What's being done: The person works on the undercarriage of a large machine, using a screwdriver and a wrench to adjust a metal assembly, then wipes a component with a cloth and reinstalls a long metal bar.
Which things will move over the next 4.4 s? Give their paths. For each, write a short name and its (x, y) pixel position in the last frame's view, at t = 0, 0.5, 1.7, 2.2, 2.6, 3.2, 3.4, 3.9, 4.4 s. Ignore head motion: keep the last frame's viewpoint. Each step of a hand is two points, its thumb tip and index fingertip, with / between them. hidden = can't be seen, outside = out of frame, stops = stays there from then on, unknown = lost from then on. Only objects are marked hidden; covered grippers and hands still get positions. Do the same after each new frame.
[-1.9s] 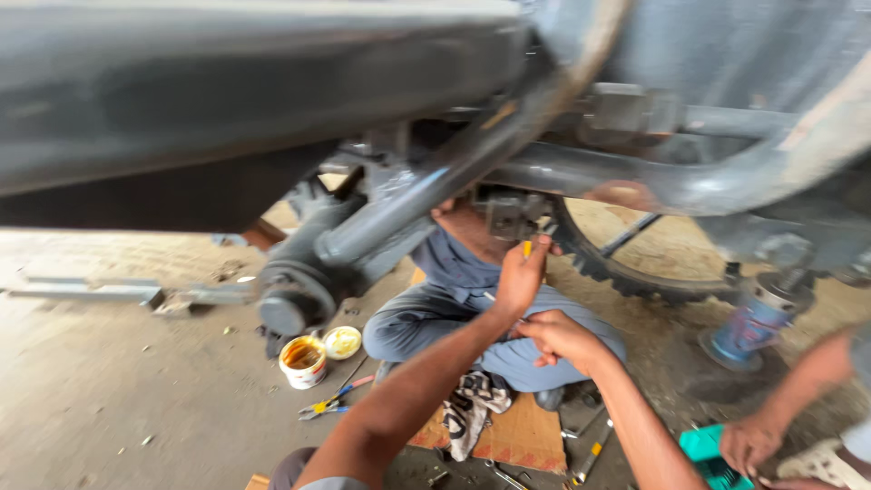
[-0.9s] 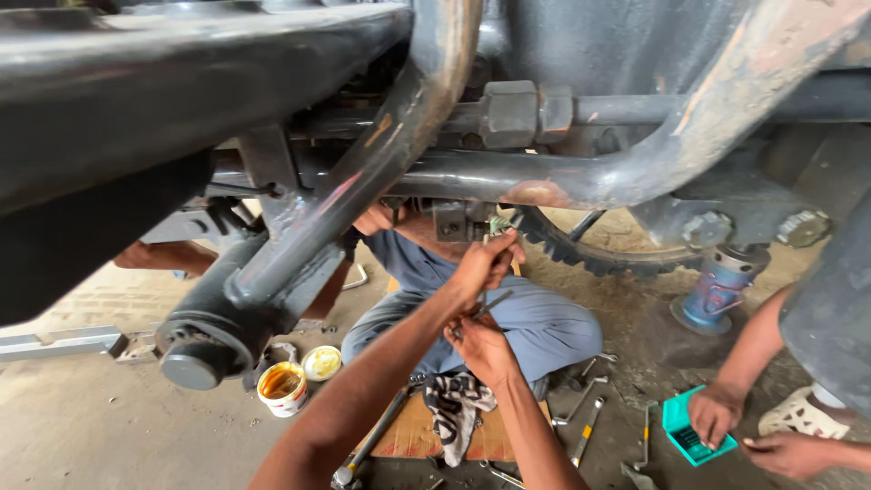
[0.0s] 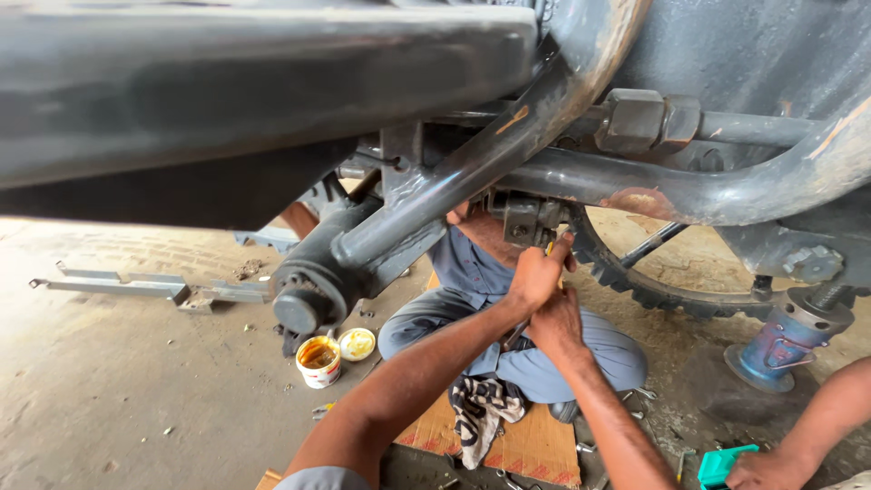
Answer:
T-handle socket wrench with yellow band: (543, 267) (535, 269) (540, 281) (537, 274) (544, 274) (533, 346) (522, 409) (513, 474) (509, 487)
left hand: (567, 234)/(568, 271) (560, 246)/(563, 241) (572, 231)/(572, 265) (569, 226)/(571, 261) (568, 259)/(565, 274) (545, 361)/(539, 372) (536, 425)/(531, 435) (516, 486)/(512, 477) outside/(505, 487)
right hand: (523, 314)/(528, 296) (532, 328)/(542, 321) (521, 320)/(517, 326) (530, 318)/(517, 317) (533, 322)/(522, 317) (503, 401)/(512, 385) (494, 449)/(500, 426) (468, 460)/(470, 441) (464, 458)/(461, 444)

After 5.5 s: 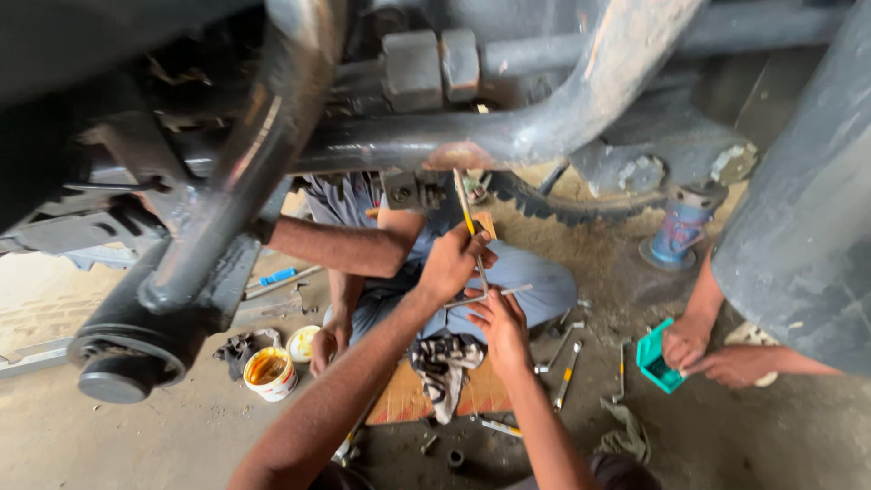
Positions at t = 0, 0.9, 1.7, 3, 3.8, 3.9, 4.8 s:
T-handle socket wrench with yellow band: (471, 231) (434, 342) (413, 319) (447, 282) (445, 259) (447, 258) (449, 249)
left hand: (485, 235)/(486, 236) (441, 356)/(436, 351) (427, 328)/(428, 331) (460, 287)/(462, 293) (460, 266)/(458, 275) (460, 266)/(459, 275) (460, 255)/(464, 265)
right hand: (496, 291)/(486, 286) (416, 447)/(414, 442) (473, 192)/(468, 181) (459, 165)/(466, 150) (461, 162)/(464, 154) (457, 159)/(461, 151) (456, 156)/(454, 156)

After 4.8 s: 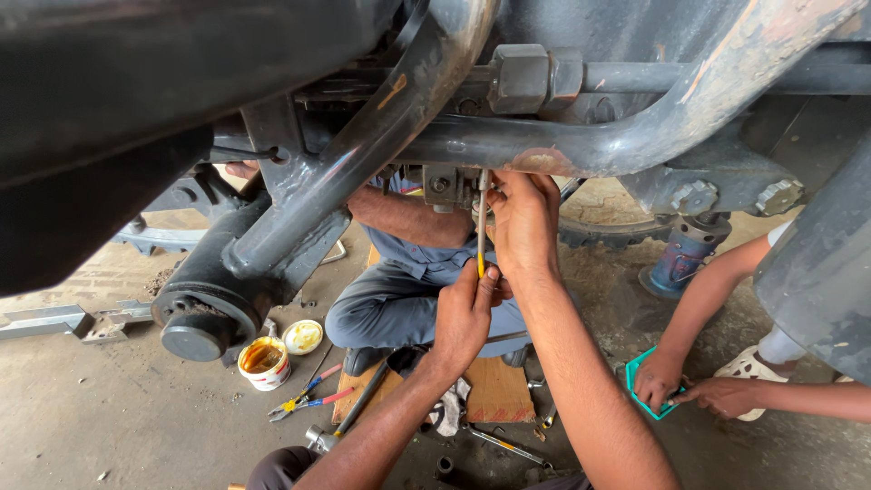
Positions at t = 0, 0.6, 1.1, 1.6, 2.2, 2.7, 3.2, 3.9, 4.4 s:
T-handle socket wrench with yellow band: (482, 261) (477, 253) (484, 257) (486, 251) (481, 248) (475, 258) (477, 250) (483, 242) (482, 240)
left hand: (494, 269)/(495, 279) (491, 257)/(491, 262) (496, 273)/(504, 275) (498, 265)/(490, 273) (498, 259)/(488, 274) (485, 272)/(483, 278) (491, 266)/(484, 280) (497, 254)/(488, 267) (496, 248)/(484, 261)
right hand: (504, 170)/(502, 171) (492, 323)/(502, 288) (480, 306)/(476, 318) (486, 326)/(470, 322) (497, 312)/(493, 293) (473, 319)/(457, 318) (475, 313)/(471, 296) (486, 318)/(466, 323) (479, 319)/(462, 313)

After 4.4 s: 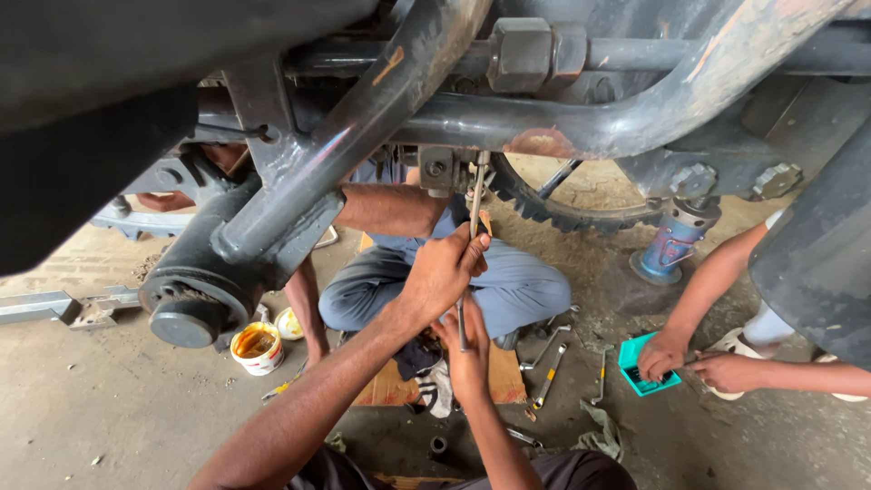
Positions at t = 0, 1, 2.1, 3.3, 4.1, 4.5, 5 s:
left hand: (487, 239)/(476, 252) (485, 257)/(478, 267) (490, 248)/(480, 264) (495, 236)/(488, 249) (494, 227)/(490, 236) (495, 246)/(487, 261) (496, 239)/(488, 255)
right hand: (471, 310)/(454, 305) (457, 305)/(454, 288) (486, 311)/(469, 306) (483, 312)/(467, 314) (482, 307)/(468, 301) (486, 302)/(466, 306) (485, 306)/(461, 322)

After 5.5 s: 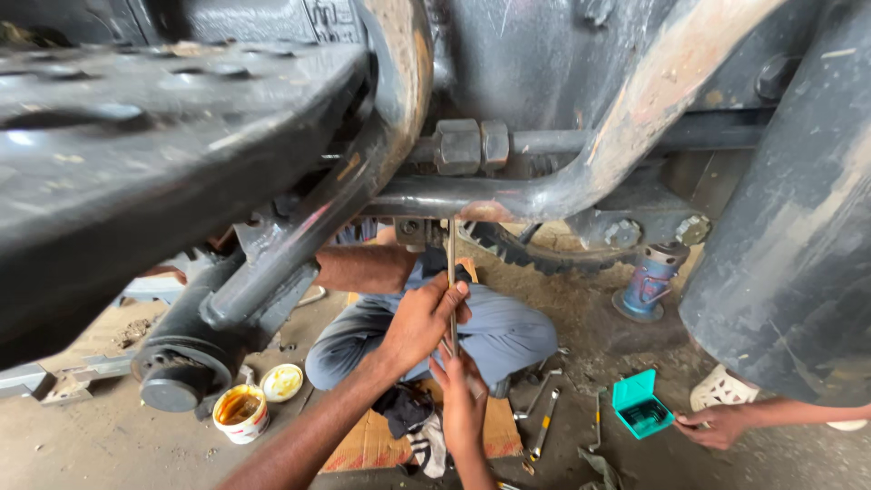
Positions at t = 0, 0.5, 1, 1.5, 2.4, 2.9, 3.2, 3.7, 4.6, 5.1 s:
left hand: (462, 284)/(461, 297) (463, 287)/(455, 300) (463, 284)/(455, 296) (464, 282)/(456, 293) (463, 288)/(456, 299) (463, 281)/(458, 292) (468, 261)/(462, 268) (464, 255)/(460, 264) (461, 276)/(456, 283) (462, 270)/(452, 281)
right hand: (454, 358)/(447, 338) (452, 330)/(441, 331) (444, 328)/(438, 334) (434, 354)/(445, 325) (458, 331)/(446, 334) (460, 349)/(461, 341) (464, 328)/(464, 319) (459, 324)/(458, 317) (462, 316)/(451, 308) (447, 325)/(445, 317)

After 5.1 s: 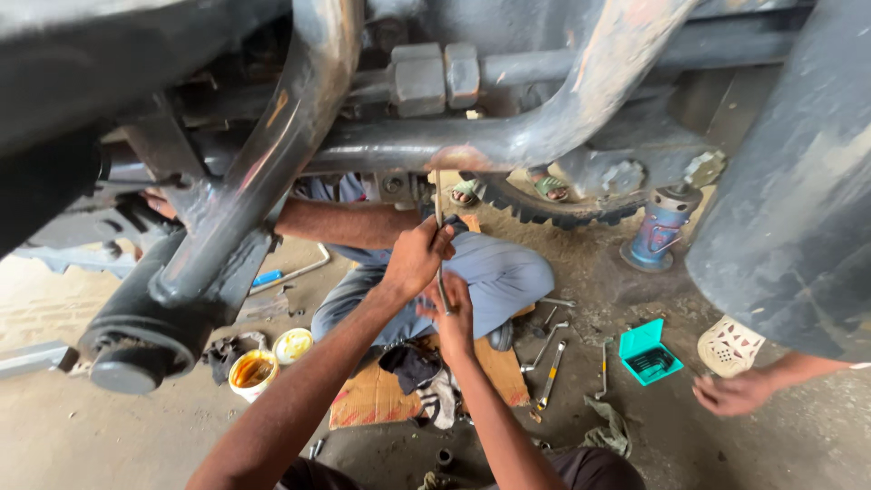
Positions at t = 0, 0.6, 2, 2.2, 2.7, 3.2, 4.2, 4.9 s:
T-handle socket wrench with yellow band: (440, 225) (432, 244) (433, 219) (429, 220) (432, 216) (437, 212) (427, 211) (433, 208)
left hand: (450, 226)/(442, 239) (437, 220)/(433, 235) (439, 216)/(435, 230) (436, 214)/(433, 226) (436, 209)/(435, 223) (446, 207)/(443, 218) (435, 194)/(435, 213) (433, 223)/(425, 228)
right hand: (440, 285)/(438, 277) (429, 285)/(435, 263) (447, 279)/(429, 289) (427, 292)/(447, 271) (453, 280)/(443, 273) (447, 263)/(432, 287) (421, 288)/(441, 260) (449, 243)/(439, 249)

